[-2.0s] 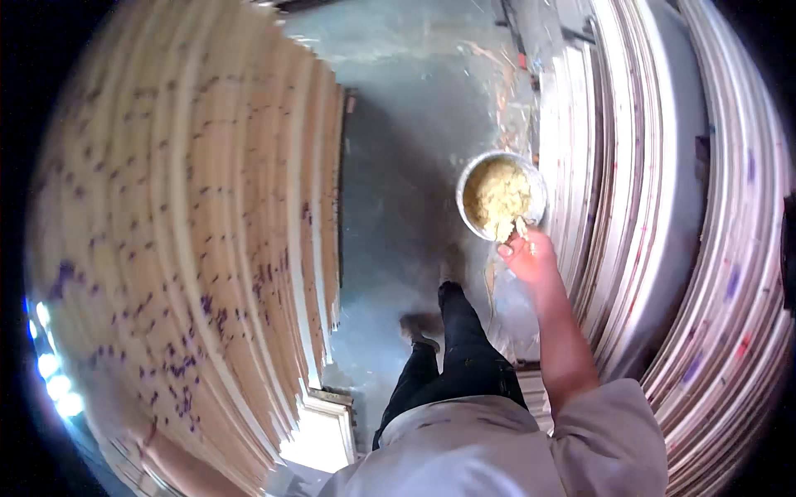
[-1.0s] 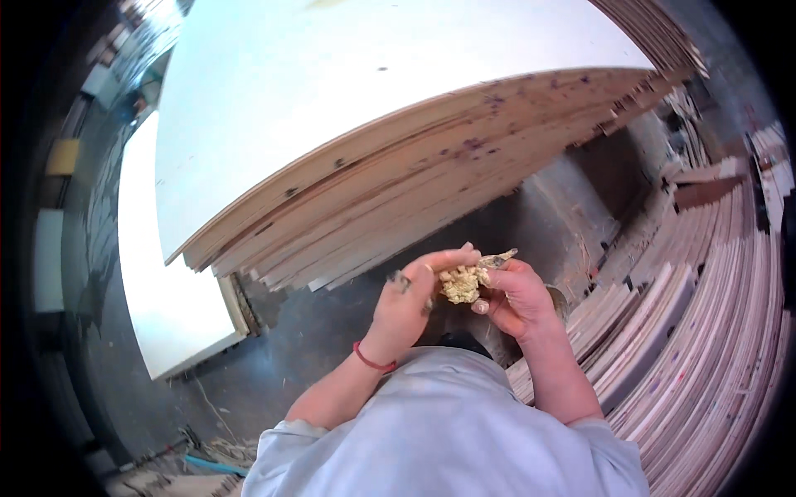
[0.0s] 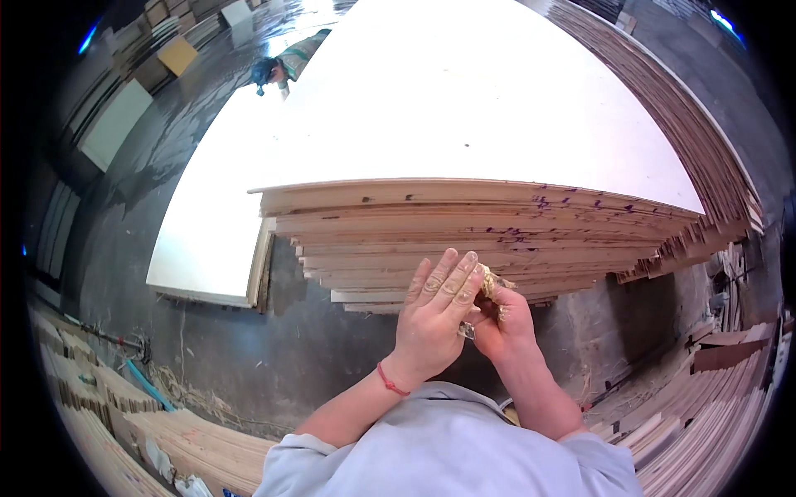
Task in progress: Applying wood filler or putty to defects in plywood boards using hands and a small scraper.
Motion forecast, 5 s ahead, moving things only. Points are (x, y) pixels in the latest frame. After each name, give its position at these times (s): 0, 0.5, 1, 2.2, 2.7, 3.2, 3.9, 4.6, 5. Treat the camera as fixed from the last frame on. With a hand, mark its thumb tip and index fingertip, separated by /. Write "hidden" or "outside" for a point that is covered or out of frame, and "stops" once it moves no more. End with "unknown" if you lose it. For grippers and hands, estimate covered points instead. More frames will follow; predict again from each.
scraper loaded with yellow putty: (489, 288) (595, 276) (698, 208) hidden hidden (689, 248) (651, 236) (522, 199) (461, 89)
small metal cutter blade: (464, 331) (313, 221) (237, 158) (229, 147) (213, 141) (210, 147) (150, 186) (131, 219) (180, 256)
large pale plywood sheet: (442, 81) (442, 81) (553, 83) (408, 67) (380, 86) (373, 78) (360, 82) (329, 93) (299, 95)
left hand: (465, 304)/(478, 270) (247, 151)/(250, 143) (242, 155)/(233, 170) (233, 142)/(228, 162) (213, 139)/(207, 156) (211, 147)/(205, 162) (150, 184)/(151, 201) (133, 215)/(136, 231) (179, 253)/(179, 266)
right hand: (486, 282)/(476, 269) (598, 275)/(593, 266) (702, 204)/(698, 199) (702, 201)/(700, 204) unknown

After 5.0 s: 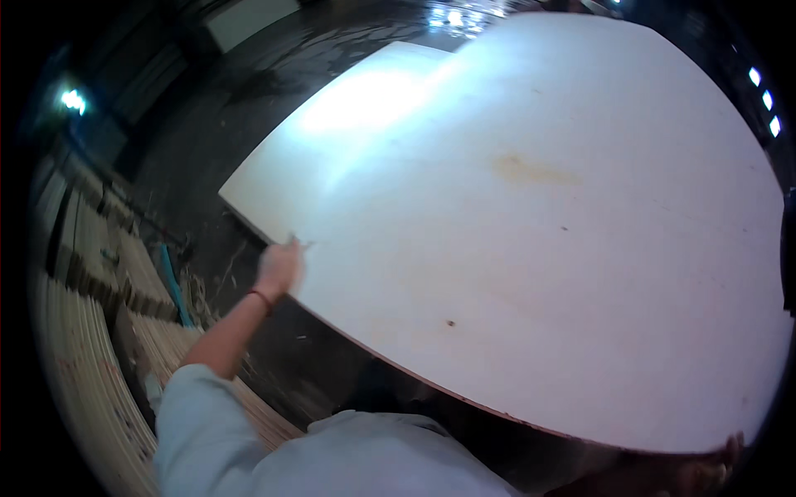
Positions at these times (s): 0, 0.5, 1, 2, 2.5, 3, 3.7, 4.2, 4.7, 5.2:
scraper loaded with yellow putty: (714, 472) (611, 200) (289, 13) (433, 148) (370, 167) (348, 168) (290, 230) (204, 202) (177, 193) (216, 173)
small metal cutter blade: (302, 246) hidden hidden (299, 245) (287, 197) (318, 175) (267, 225) (186, 208) (175, 218) (175, 227)
large pale plywood sheet: (560, 162) (590, 65) (326, 74) (332, 112) (330, 101) (356, 149) stops
left hand: (303, 245)/(294, 254) (427, 309)/(437, 324) (362, 252)/(362, 265) (306, 243)/(305, 258) (293, 196)/(287, 209) (322, 176)/(329, 163) (265, 232)/(287, 214) (187, 208)/(194, 201) (173, 217)/(174, 222) (178, 228)/(175, 231)

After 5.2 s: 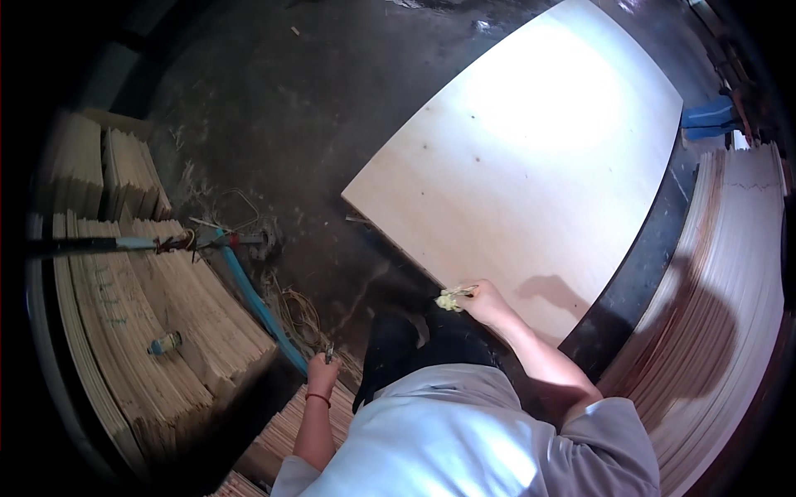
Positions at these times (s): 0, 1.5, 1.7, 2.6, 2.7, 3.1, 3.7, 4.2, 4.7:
scraper loaded with yellow putty: (454, 297) (420, 245) (431, 285) (457, 421) (465, 443) outside outside outside outside
small metal cutter blade: (330, 353) (431, 201) hidden hidden hidden outside hidden hidden (673, 495)
left hand: (341, 358)/(335, 363) (421, 205)/(421, 206) (404, 266)/(404, 266) (491, 407)/(482, 411) (493, 445)/(488, 445) outside outside outside outside
right hand: (454, 299)/(448, 296) (420, 246)/(419, 245) (432, 283)/(431, 282) (458, 425)/(466, 413) (467, 447)/(476, 435) (496, 496)/(503, 488) outside outside outside

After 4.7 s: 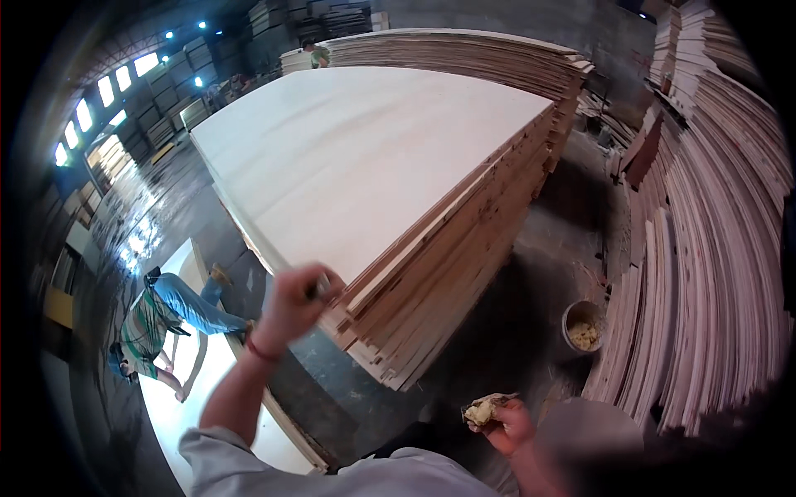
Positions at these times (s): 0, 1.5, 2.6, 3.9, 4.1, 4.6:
scraper loaded with yellow putty: (485, 409) (467, 82) (417, 103) (599, 161) (587, 149) (554, 122)
small metal cutter blade: (320, 287) (311, 169) (312, 168) (444, 90) (494, 87) (504, 79)
left hand: (342, 293)/(339, 293) (314, 174)/(320, 178) (315, 173)/(321, 177) (444, 91)/(441, 94) (493, 89)/(491, 91) (507, 82)/(508, 85)
right hand: (492, 408)/(483, 402) (467, 85)/(466, 86) (423, 105)/(422, 108) (598, 159)/(595, 160) (586, 150)/(584, 149) (554, 123)/(553, 123)

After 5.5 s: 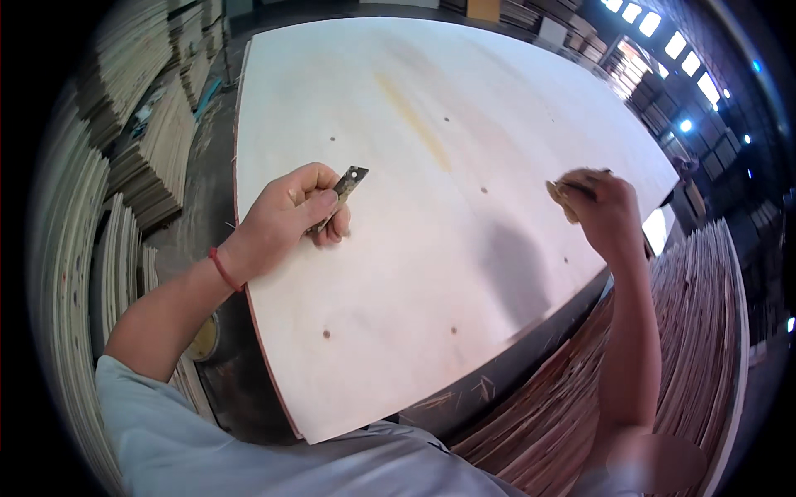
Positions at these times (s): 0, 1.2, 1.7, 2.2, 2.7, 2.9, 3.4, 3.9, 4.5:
scraper loaded with yellow putty: (571, 191) (476, 120) (484, 153) (608, 128) (556, 116) (584, 150) (639, 202) (640, 201) (353, 137)
small metal cutter blade: (345, 188) (348, 175) (327, 170) (535, 154) (538, 146) (531, 144) (571, 137) (498, 324) (284, 496)
left hand: (335, 192)/(341, 200) (339, 193)/(345, 194) (322, 184)/(326, 184) (521, 151)/(518, 151) (532, 149)/(532, 147) (528, 147)/(527, 145) (566, 136)/(565, 135) (471, 330)/(476, 327) (299, 493)/(301, 492)
right hand: (568, 190)/(566, 190) (469, 127)/(467, 126) (490, 158)/(493, 157) (602, 132)/(599, 130) (554, 125)/(554, 122) (588, 158)/(584, 156) (636, 206)/(633, 206) (636, 200)/(635, 198) (354, 120)/(341, 121)

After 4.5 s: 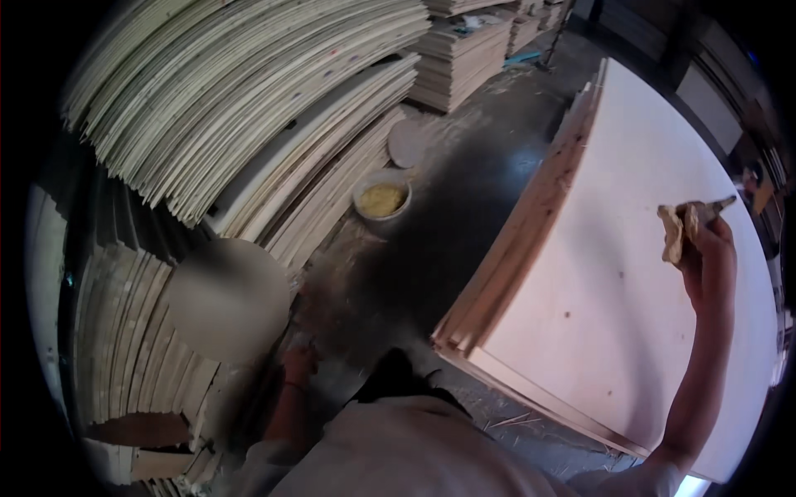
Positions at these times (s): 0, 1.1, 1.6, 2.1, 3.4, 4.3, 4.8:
scraper loaded with yellow putty: (688, 224) (390, 115) (377, 134) (368, 132) (393, 188) (398, 198) (396, 154)
small metal cutter blade: (300, 339) (329, 187) hidden hidden (465, 189) (459, 183) (444, 171)
left hand: (311, 351)/(313, 352) (330, 191)/(333, 199) (372, 152)/(376, 160) (380, 144)/(381, 146) (467, 184)/(469, 179) (460, 177)/(462, 172) (440, 167)/(442, 163)
right hand: (698, 216)/(689, 207) (390, 112)/(386, 115) (379, 131)/(382, 133) (371, 124)/(373, 128) (390, 187)/(389, 185) (394, 196)/(394, 198) (389, 152)/(392, 161)

